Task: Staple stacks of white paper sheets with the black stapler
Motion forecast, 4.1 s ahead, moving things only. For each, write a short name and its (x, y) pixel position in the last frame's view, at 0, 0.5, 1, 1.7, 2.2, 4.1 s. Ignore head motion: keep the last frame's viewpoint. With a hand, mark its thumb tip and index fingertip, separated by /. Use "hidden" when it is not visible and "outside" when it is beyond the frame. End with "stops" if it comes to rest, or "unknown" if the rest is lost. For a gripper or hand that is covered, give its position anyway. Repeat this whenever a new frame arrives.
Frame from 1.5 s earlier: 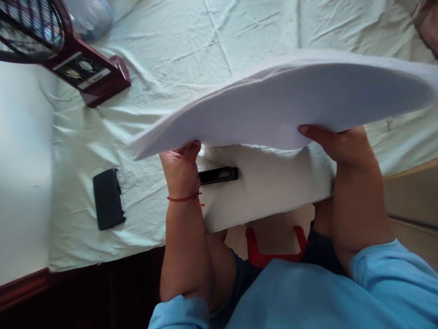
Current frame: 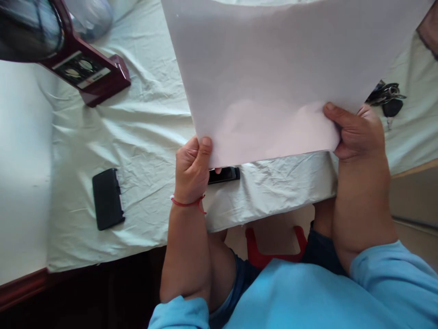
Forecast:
stack of white paper sheets: (277, 78) (281, 105) (283, 109) (294, 107) (288, 110) (287, 79)
left hand: (205, 134)/(212, 150) (218, 154)/(217, 150) (220, 155)/(214, 145) (218, 149)/(215, 156) (219, 151)/(217, 160) (199, 128)/(202, 156)
right hand: (320, 110)/(324, 105) (300, 121)/(313, 115) (305, 122)/(315, 118) (314, 124)/(322, 118) (310, 124)/(318, 121) (330, 105)/(335, 98)

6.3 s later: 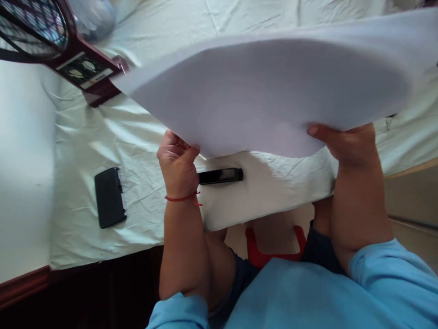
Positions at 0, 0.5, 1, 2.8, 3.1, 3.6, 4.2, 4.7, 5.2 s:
stack of white paper sheets: (270, 91) (271, 116) (273, 93) (267, 83) (278, 75) (280, 71) (289, 101) (289, 108) (295, 104)
left hand: (200, 142)/(184, 145) (201, 148)/(190, 151) (206, 128)/(205, 138) (211, 127)/(211, 135) (216, 128)/(214, 142) (216, 128)/(211, 151) (213, 145)/(215, 149) (205, 147)/(207, 154) (201, 149)/(204, 155)

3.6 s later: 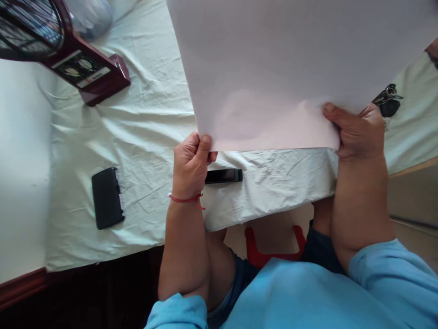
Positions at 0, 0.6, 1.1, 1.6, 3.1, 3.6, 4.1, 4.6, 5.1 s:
stack of white paper sheets: (281, 71) (289, 102) (289, 108) (295, 104) (285, 116) (286, 105) (285, 77) (285, 86) (288, 79)
left hand: (216, 128)/(210, 151) (213, 145)/(215, 149) (205, 147)/(206, 155) (201, 149)/(204, 155) (199, 148)/(201, 156) (202, 150)/(202, 157) (218, 140)/(207, 149) (214, 131)/(202, 156) (209, 126)/(203, 154)
right hand: (315, 110)/(334, 103) (308, 123)/(318, 115) (312, 125)/(318, 118) (318, 127)/(323, 117) (309, 128)/(315, 124) (308, 125)/(316, 118) (323, 106)/(330, 107) (327, 108)/(332, 103) (327, 106)/(339, 102)

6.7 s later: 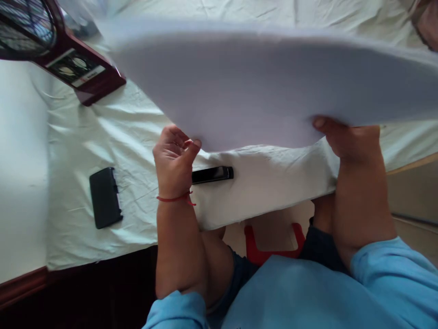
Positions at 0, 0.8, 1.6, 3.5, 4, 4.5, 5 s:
stack of white paper sheets: (267, 84) (261, 121) (260, 119) (292, 105) (288, 113) (281, 117) (281, 115)
black stapler: (210, 175) (210, 175) (210, 175) (210, 175) (210, 175) (210, 175) (219, 173)
left hand: (205, 136)/(190, 141) (207, 142)/(192, 147) (211, 142)/(200, 145) unknown
right hand: (303, 129)/(330, 97) (296, 135)/(317, 110) (294, 133)/(312, 125) (311, 128)/(316, 121) (311, 128)/(315, 125) (307, 129)/(311, 128) (307, 129)/(311, 129)

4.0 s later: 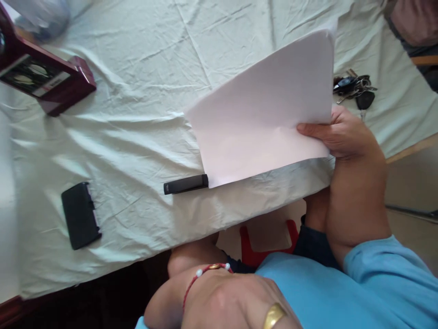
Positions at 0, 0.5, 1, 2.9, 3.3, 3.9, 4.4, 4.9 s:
stack of white paper sheets: (267, 114) (260, 118) (261, 117) (245, 87) (244, 98) (242, 87) (258, 72) (268, 64)
black stapler: (186, 185) (186, 185) (202, 181) (201, 189) stops
right hand: (290, 129)/(295, 125) (287, 130)/(291, 128) (287, 130)/(292, 130) (281, 109)/(286, 104) (289, 102)/(285, 96) unknown

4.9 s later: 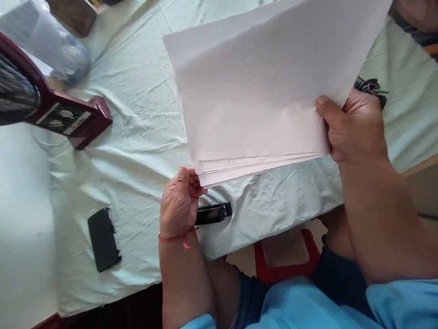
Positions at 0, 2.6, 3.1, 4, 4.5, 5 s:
stack of white paper sheets: (264, 87) (238, 90) (269, 112) (269, 104) (270, 101) (267, 117)
black stapler: (211, 214) (211, 214) (211, 214) (202, 197) (200, 193) (197, 193)
left hand: (190, 161)/(197, 179) (177, 158)/(187, 171) (194, 168)/(189, 169) (209, 202)/(208, 190) (207, 197)/(206, 184) (206, 196)/(206, 183)
right hand: (308, 102)/(310, 94) (283, 118)/(291, 107) (288, 130)/(301, 126) (294, 125)/(304, 118) (293, 124)/(303, 118) (291, 130)/(299, 125)

